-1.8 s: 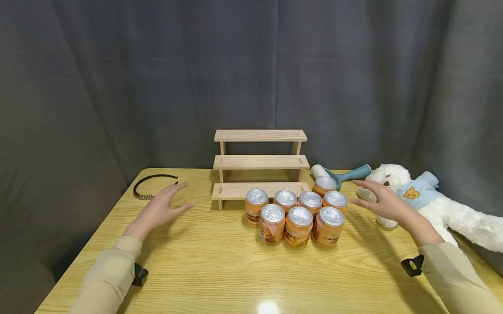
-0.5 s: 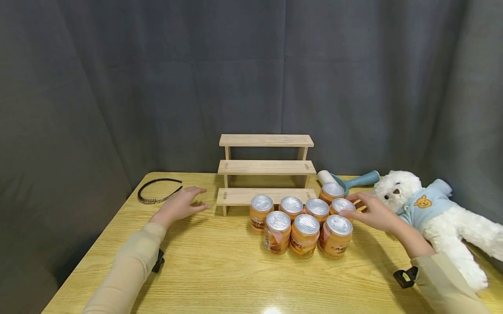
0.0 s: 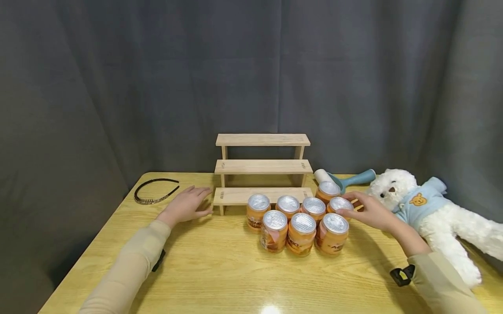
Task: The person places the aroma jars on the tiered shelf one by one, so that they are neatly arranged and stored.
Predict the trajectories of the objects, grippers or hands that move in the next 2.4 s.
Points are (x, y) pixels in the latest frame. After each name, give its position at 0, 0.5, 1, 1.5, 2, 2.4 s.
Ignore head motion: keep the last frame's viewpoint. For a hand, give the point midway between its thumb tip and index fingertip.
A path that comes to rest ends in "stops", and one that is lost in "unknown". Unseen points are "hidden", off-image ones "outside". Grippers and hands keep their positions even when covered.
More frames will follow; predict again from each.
orange aroma jar with silver lid: (339, 209) (342, 210) (343, 211) (348, 210) (353, 188) (333, 165)
left hand: (216, 198) (223, 194) stops
right hand: (336, 202) (339, 204) (339, 205) (342, 201) (350, 174) (332, 153)

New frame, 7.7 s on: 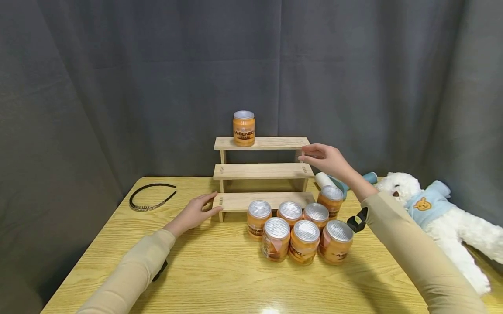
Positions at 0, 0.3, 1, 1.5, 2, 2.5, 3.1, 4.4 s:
orange aroma jar with silver lid: (330, 201) (330, 201) (329, 201) (332, 202) (334, 204) (334, 204) (335, 189) (304, 145)
right hand: (299, 154) (313, 165) (324, 186) (327, 189) (330, 195) (330, 195) (334, 178) (304, 132)

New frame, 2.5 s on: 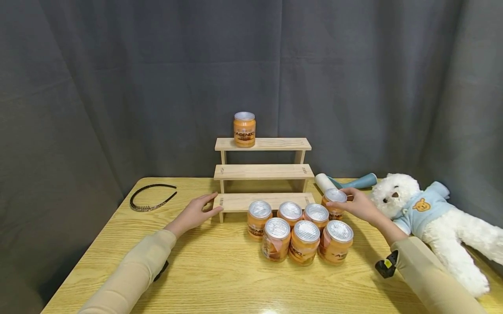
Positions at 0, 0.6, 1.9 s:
orange aroma jar with silver lid: (334, 204) (334, 189) (304, 145)
right hand: (330, 195) (333, 179) (304, 133)

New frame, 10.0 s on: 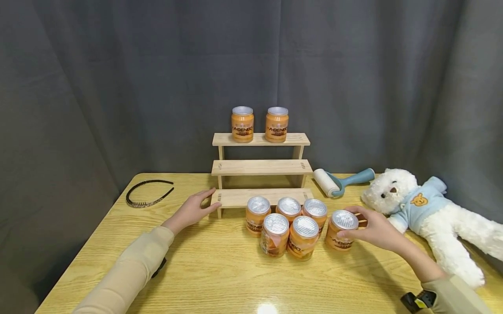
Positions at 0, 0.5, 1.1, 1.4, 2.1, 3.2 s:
orange aroma jar with silver lid: (342, 230) (343, 213) (317, 187) (297, 178) (265, 163) (248, 158)
right hand: (337, 218) (339, 198) (315, 174) (296, 165) (263, 150) (248, 145)

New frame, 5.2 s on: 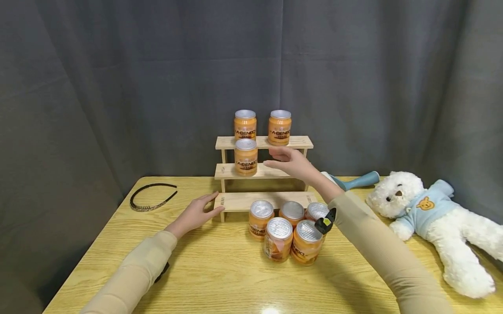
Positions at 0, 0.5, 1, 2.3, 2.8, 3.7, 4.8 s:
orange aroma jar with silver lid: (316, 215) (316, 215) (316, 215) (328, 225) (328, 226) (330, 216) (303, 166)
right hand: (267, 156) (287, 176) (303, 196) (318, 207) (325, 212) (328, 202) (304, 154)

